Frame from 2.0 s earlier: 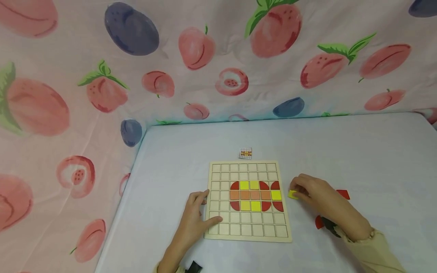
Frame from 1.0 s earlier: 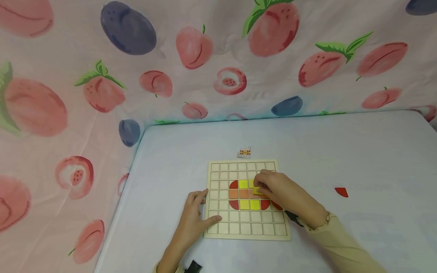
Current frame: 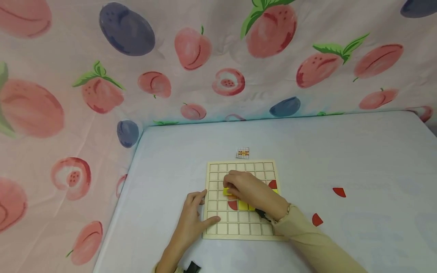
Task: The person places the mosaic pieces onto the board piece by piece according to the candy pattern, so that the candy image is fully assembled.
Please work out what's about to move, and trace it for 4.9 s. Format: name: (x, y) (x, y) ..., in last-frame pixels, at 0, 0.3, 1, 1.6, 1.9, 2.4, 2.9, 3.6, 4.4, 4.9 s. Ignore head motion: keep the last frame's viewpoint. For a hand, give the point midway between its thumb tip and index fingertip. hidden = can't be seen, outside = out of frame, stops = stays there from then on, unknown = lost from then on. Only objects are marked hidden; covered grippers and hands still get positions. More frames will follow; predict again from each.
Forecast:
right hand: (228, 191) (223, 191) (223, 195) (224, 190) (229, 192) (244, 193) (266, 197) (293, 205) (311, 216) (312, 223)

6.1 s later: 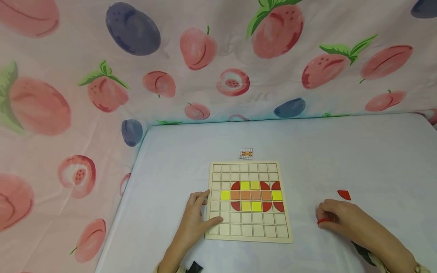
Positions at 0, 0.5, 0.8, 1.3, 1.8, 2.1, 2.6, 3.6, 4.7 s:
red quarter-circle mosaic tile: (322, 221) (306, 209) (297, 206) (281, 198) (265, 191) (256, 186) (249, 186) (231, 183) (225, 185)
right hand: (320, 225) (306, 213) (296, 209) (281, 201) (267, 194) (255, 188) (248, 188) (230, 183) (224, 184)

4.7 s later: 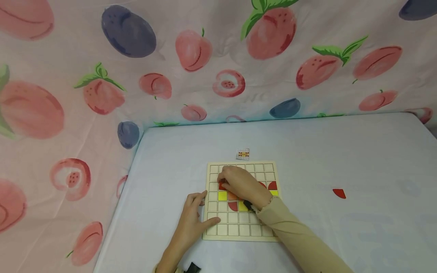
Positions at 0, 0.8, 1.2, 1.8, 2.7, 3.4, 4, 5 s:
right hand: (221, 185) (222, 182) (235, 179) (257, 180) (293, 183) (323, 189) (330, 191) (333, 193)

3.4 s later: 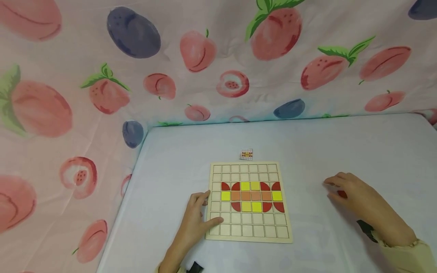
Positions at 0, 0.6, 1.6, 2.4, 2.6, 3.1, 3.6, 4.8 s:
red quarter-circle mosaic tile: (342, 194) (343, 192) (341, 192) (317, 187) (307, 187) (286, 186) (263, 189) (228, 202)
right hand: (327, 191) (334, 193) (338, 195) (316, 192) (307, 191) (284, 190) (262, 191) (226, 204)

